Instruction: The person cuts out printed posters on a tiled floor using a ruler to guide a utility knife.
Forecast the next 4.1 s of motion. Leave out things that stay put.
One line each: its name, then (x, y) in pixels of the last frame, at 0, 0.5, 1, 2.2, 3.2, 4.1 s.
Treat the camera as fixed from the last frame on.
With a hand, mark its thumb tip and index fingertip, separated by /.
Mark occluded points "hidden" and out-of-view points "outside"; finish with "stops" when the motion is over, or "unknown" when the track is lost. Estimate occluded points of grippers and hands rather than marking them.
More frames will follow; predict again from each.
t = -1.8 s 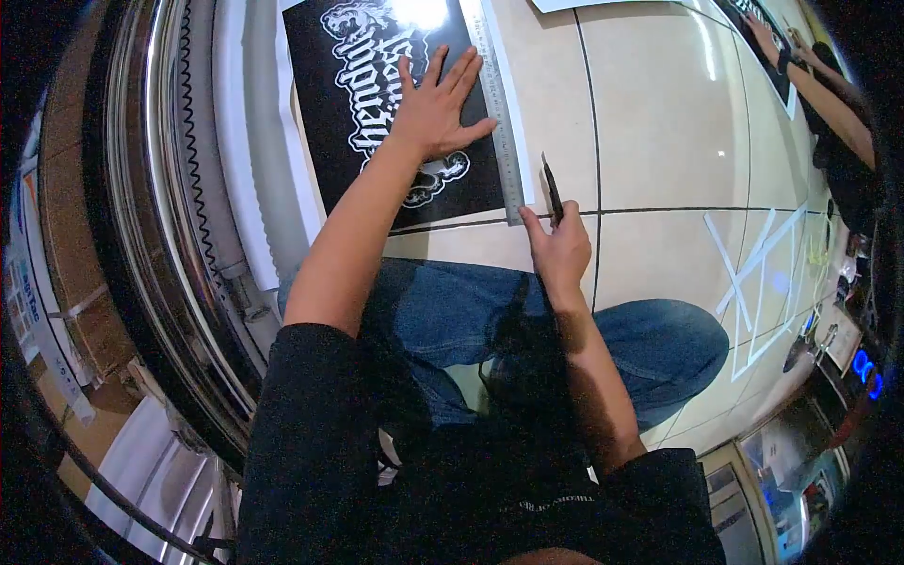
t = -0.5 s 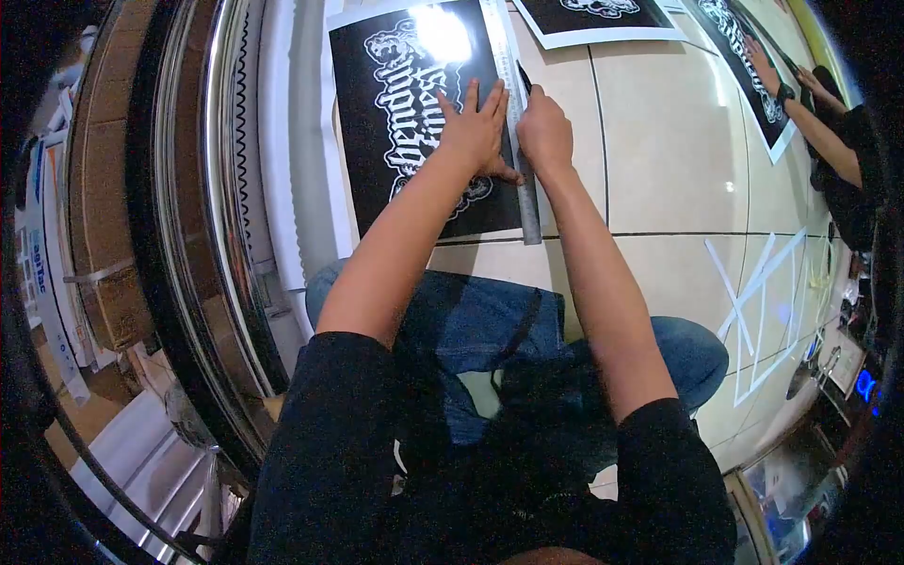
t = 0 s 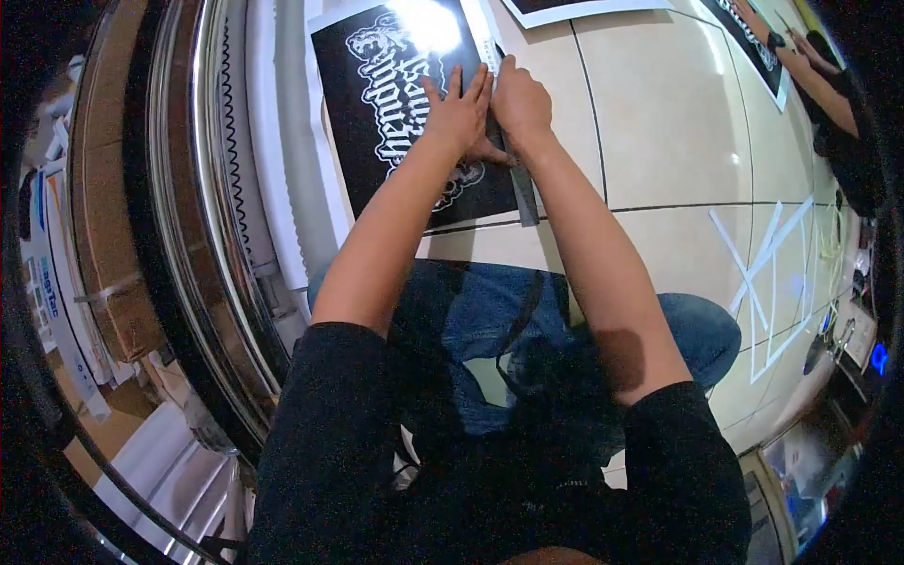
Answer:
long steel ruler: (497, 113) (500, 104) (510, 122) hidden hidden (517, 149)
black utility knife: (501, 56) (512, 85) (537, 182) (562, 131) (529, 146) (542, 220)
right hand: (498, 78)/(511, 74) (513, 110)/(523, 100) (539, 211)/(548, 183) (537, 166)/(571, 133) (538, 188)/(539, 145) (546, 264)/(545, 216)

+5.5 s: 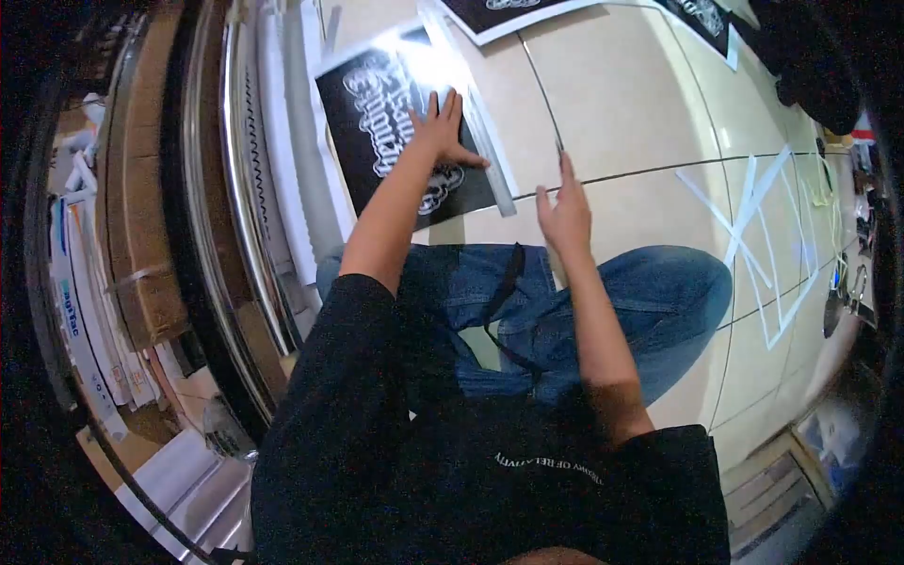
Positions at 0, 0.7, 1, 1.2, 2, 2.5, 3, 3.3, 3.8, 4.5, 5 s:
black printed poster: (400, 127) (412, 148) (411, 162) (402, 161) (412, 165) (412, 159) (407, 156) (407, 156) (411, 159) stops
long steel ruler: (470, 113) (485, 125) (476, 129) (465, 118) (462, 99) (459, 91) (455, 83) stops
black utility knife: (561, 155) (547, 176) (567, 170) (590, 161) (520, 121) (511, 121) (512, 121) (512, 122) (512, 122) (511, 115) (465, 47)
left hand: (484, 171)/(456, 95) (498, 203)/(472, 122) (495, 217)/(470, 136) (484, 205)/(461, 124) (464, 115)/(443, 69) stops
right hand: (543, 185)/(570, 149) (520, 222)/(557, 175) (536, 222)/(575, 173) (549, 191)/(594, 154) (496, 150)/(531, 113) (487, 154)/(519, 116) (486, 153)/(518, 113) (486, 153)/(519, 113) (486, 152)/(519, 113) (490, 150)/(518, 110) (471, 68)/(478, 49)

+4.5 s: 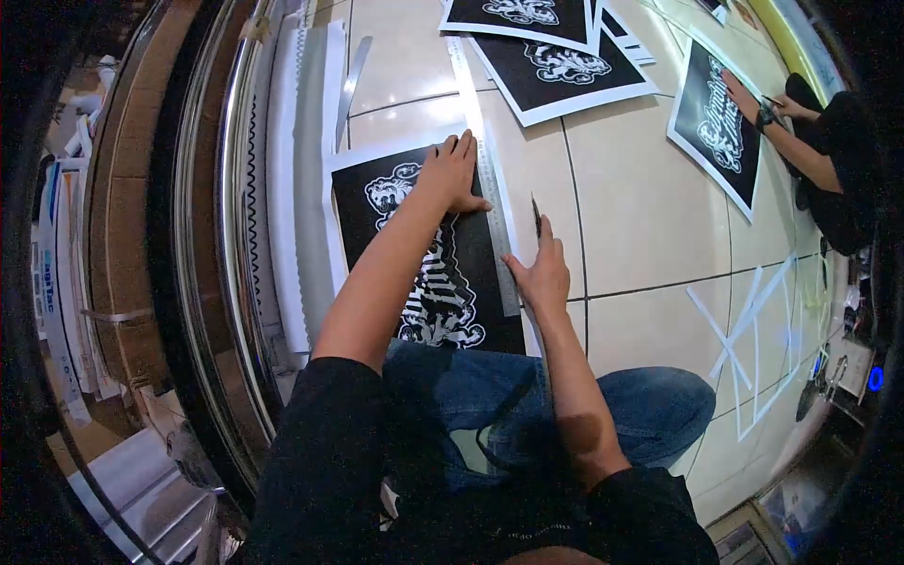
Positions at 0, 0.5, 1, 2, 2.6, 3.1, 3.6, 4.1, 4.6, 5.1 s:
black printed poster: (427, 251) (425, 251) (424, 249) (427, 255) (431, 251) (426, 251) (449, 258) (449, 228) (421, 241) (386, 243)
long steel ruler: (484, 167) (484, 166) (481, 166) (489, 187) (490, 193) (491, 191) (530, 196) (519, 227) (495, 209) (493, 206)
black utility knife: (538, 220) (502, 126) (485, 128) (503, 196) (533, 256) (542, 284) (588, 296) (560, 329) (552, 313) (541, 306)
long thin white paper strip: hidden hidden hidden (503, 186) (532, 257) (622, 277) stops
left hand: (484, 208)/(471, 138) (484, 209)/(468, 136) (477, 203)/(471, 137) (484, 207)/(472, 134) (485, 209)/(472, 134) (484, 235)/(433, 200) (520, 299)/(459, 237) (419, 300)/(458, 216) (476, 238)/(456, 198) (450, 246)/(441, 202)
right hand: (509, 255)/(547, 216) (504, 153)/(515, 130) (480, 146)/(497, 132) (502, 228)/(513, 198) (540, 298)/(549, 260) (517, 307)/(556, 292) (581, 311)/(591, 303) (556, 345)/(561, 334) (531, 333)/(552, 324) (522, 324)/(549, 313)

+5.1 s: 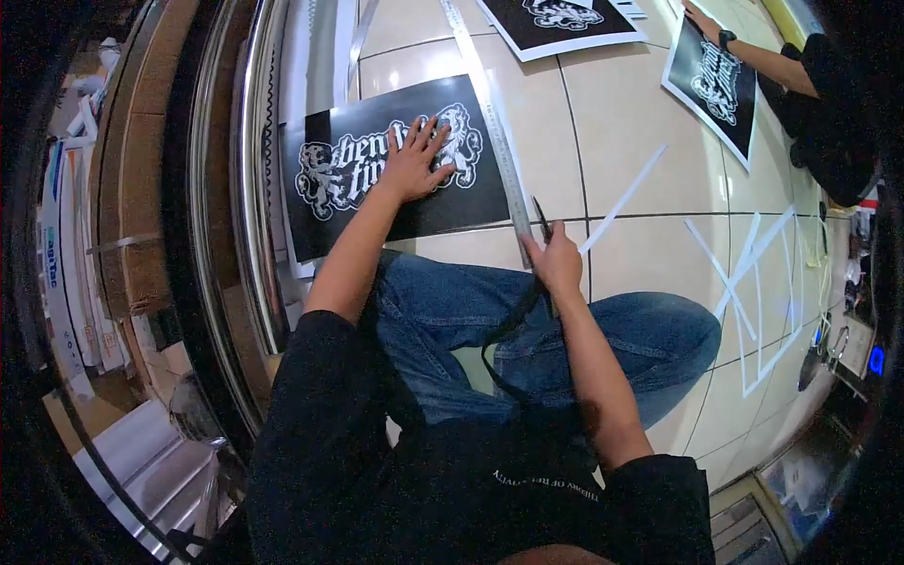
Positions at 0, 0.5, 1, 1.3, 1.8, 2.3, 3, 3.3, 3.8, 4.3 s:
long steel ruler: (494, 127) (490, 143) (490, 160) (490, 165) (489, 164) (487, 149) (484, 138) (486, 151) stops
left hand: (454, 166)/(445, 126) (483, 148)/(477, 109) (481, 146)/(473, 106) (480, 144)/(468, 102) (480, 142)/(470, 103) (476, 142)/(468, 105) (476, 143)/(467, 105) (477, 143)/(468, 105) (484, 184)/(467, 104) (483, 186)/(467, 105)
right hand: (525, 238)/(551, 231) (515, 239)/(545, 233) (508, 232)/(537, 233) stops

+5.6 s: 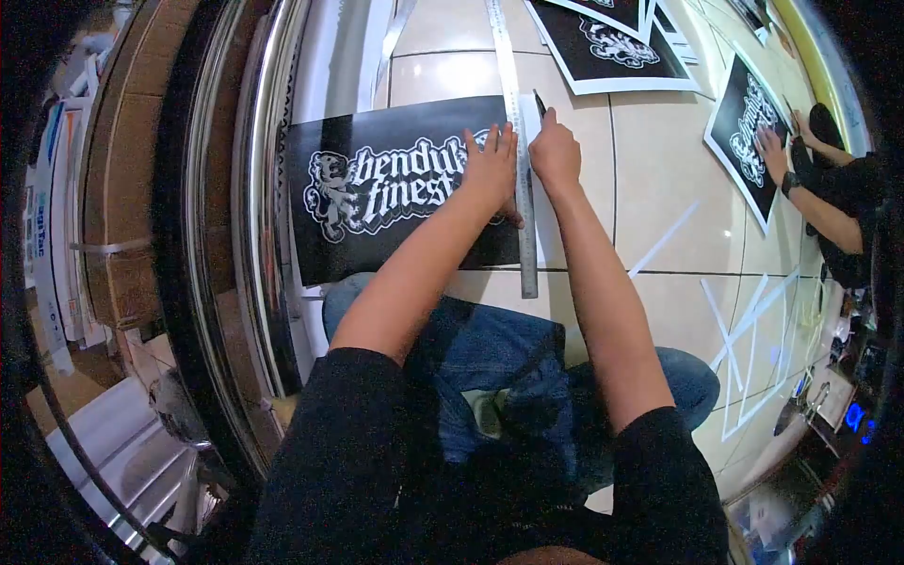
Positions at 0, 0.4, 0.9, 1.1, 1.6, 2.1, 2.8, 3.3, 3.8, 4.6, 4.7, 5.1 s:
black printed poster: (405, 184) (407, 185) (404, 184) (405, 182) (408, 184) (410, 186) (409, 188) (415, 193) (426, 186) (418, 188) (423, 186) (541, 237)
long steel ruler: (517, 138) (518, 135) (522, 141) (522, 143) (530, 172) (530, 223) (512, 173) (507, 162) (484, 141) (371, 143) stops
black utility knife: (540, 106) (525, 106) (527, 116) (529, 124) (537, 191) (544, 281) (582, 228) (689, 286) (709, 292) (557, 213) (558, 218) hidden
long thin white paper strip: (662, 240) (662, 240) (662, 240) (662, 240) (662, 240) (662, 240) (662, 240) (625, 312) (659, 318) (647, 332) stops
short wide white paper strip: hidden hidden hidden hidden (540, 162) (540, 162) (545, 183) (712, 281) (740, 309) (667, 312) (667, 312) hidden
left hand: (512, 224)/(510, 136) (513, 199)/(512, 139) (509, 184)/(515, 136) (504, 175)/(512, 133) (511, 219)/(512, 133) (513, 223)/(513, 133) (499, 217)/(500, 130) (506, 219)/(483, 151) (504, 219)/(482, 157) (357, 183)/(307, 157) (354, 196)/(309, 160) (384, 224)/(363, 175)
right hand: (540, 130)/(552, 112) (515, 129)/(533, 118) (520, 135)/(532, 134) (523, 148)/(535, 143) (533, 224)/(546, 198) (539, 311)/(552, 283) (552, 252)/(591, 236) (661, 282)/(685, 294) (695, 278)/(711, 299) (517, 230)/(563, 230) (519, 238)/(557, 231) (667, 359)/(724, 297)

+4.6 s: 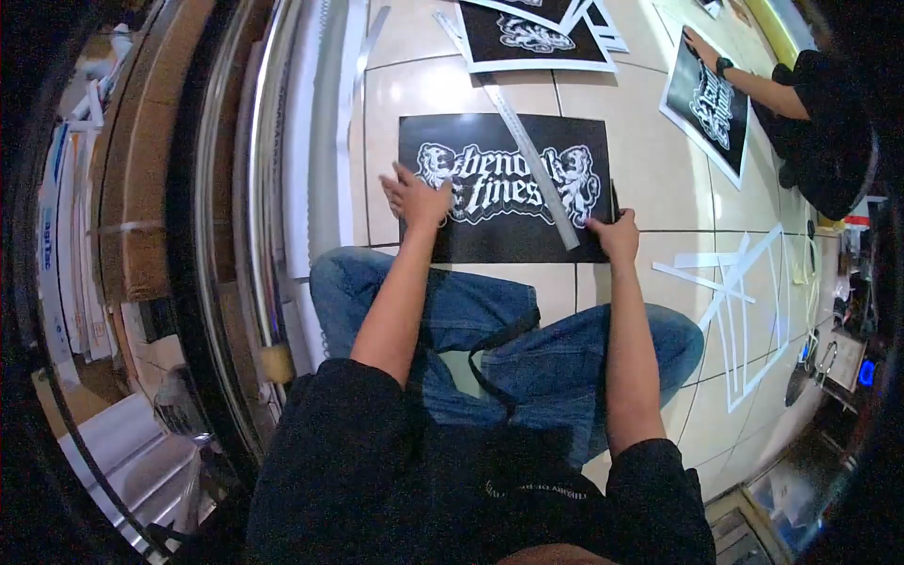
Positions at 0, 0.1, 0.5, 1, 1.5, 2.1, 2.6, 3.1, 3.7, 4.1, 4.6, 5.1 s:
black printed poster: (506, 186) (508, 185) (638, 198) (738, 165) (705, 176) (709, 185) stops
long steel ruler: (518, 134) (518, 134) (518, 134) (518, 134) (518, 134) (518, 134) (540, 205) (592, 163) (655, 101) (487, 120) (490, 131) (489, 136)
black utility knife: (616, 201) (615, 205) hidden hidden hidden hidden (566, 233) (683, 263) (757, 327) (550, 242) (533, 246) (528, 249)
black printed poster: (534, 37) (534, 37) (534, 37) (534, 37) outside (424, 89) (434, 97) (436, 109) (438, 127) (433, 113) (429, 118) (439, 118)
left hand: (450, 182)/(399, 157) (446, 194)/(399, 161) (483, 216)/(462, 173) (512, 80)/(514, 46) outside (357, 215)/(389, 184) (414, 212)/(401, 169) (472, 218)/(446, 165) (494, 230)/(471, 171) (468, 167)/(433, 123) (392, 175)/(326, 176) (402, 185)/(331, 171)
right hand: (589, 216)/(619, 215) (588, 224)/(613, 217) (735, 256)/(751, 217) (792, 311)/(794, 293) (735, 258)/(738, 253) (738, 257)/(736, 256) (537, 249)/(568, 241) (672, 269)/(667, 262) (724, 319)/(705, 317) (532, 246)/(529, 244) (522, 256)/(526, 251) (518, 259)/(525, 253)

